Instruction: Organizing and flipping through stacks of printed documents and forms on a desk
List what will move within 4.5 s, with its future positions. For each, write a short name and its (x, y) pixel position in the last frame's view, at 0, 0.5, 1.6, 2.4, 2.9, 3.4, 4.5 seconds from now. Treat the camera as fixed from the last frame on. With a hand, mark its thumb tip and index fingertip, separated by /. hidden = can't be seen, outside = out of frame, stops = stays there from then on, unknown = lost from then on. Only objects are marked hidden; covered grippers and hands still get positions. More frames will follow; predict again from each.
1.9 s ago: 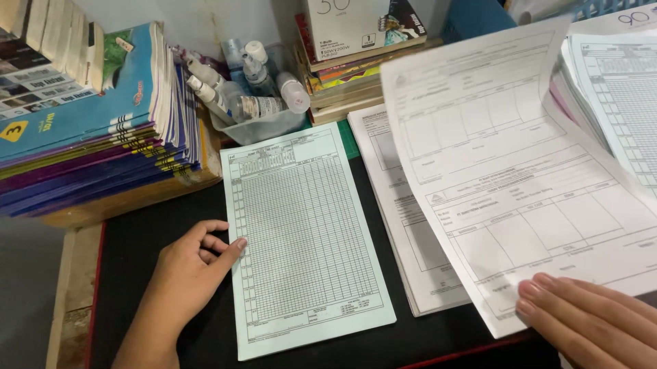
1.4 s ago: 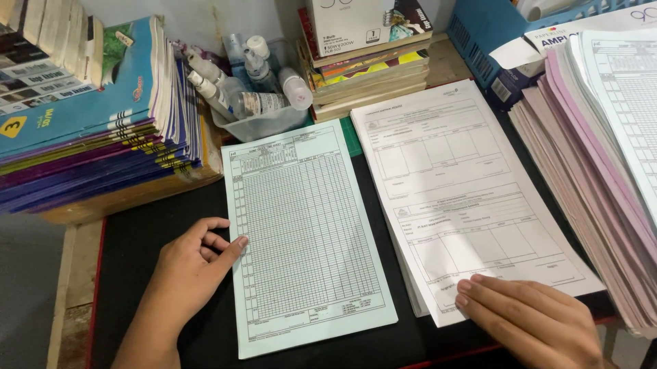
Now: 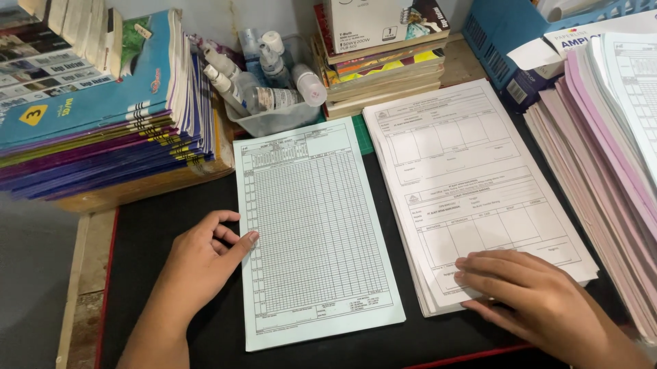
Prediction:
pale green grid form: (637, 100) (637, 100) (637, 100) (429, 181) (379, 200) (297, 239) (310, 231)
left hand: (254, 237)/(244, 222) (254, 238)/(244, 224) (255, 235)/(244, 221) (251, 234)/(240, 220) (273, 288)/(304, 226) (247, 235)/(241, 223) (251, 222)/(230, 200)
right hand: (468, 308)/(455, 280) (484, 313)/(464, 283) unknown

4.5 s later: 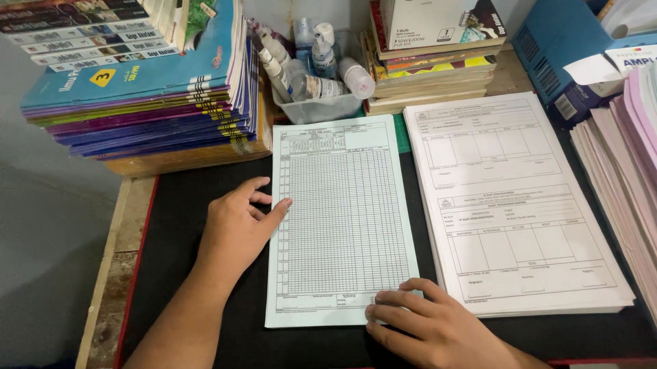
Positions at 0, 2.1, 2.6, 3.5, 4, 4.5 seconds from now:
pale green grid form: hidden hidden hidden (384, 252) (355, 230) (345, 225)
left hand: (287, 203)/(269, 180) (275, 189)/(273, 179) (277, 190)/(274, 181) (320, 233)/(317, 214) (287, 204)/(278, 175) (281, 188)/(264, 166)

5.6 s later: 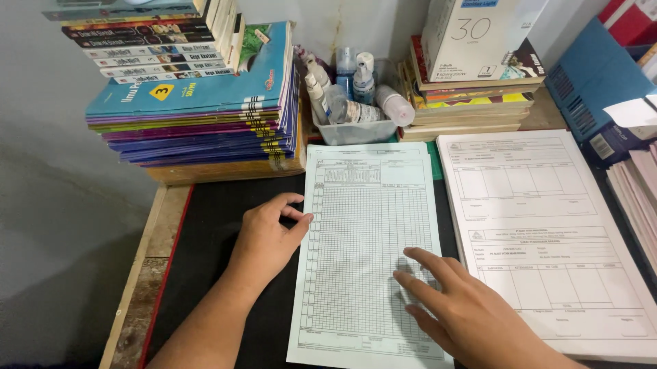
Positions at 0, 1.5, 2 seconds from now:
right hand: (411, 308)/(398, 278) (406, 356)/(382, 316) (406, 354)/(381, 307)

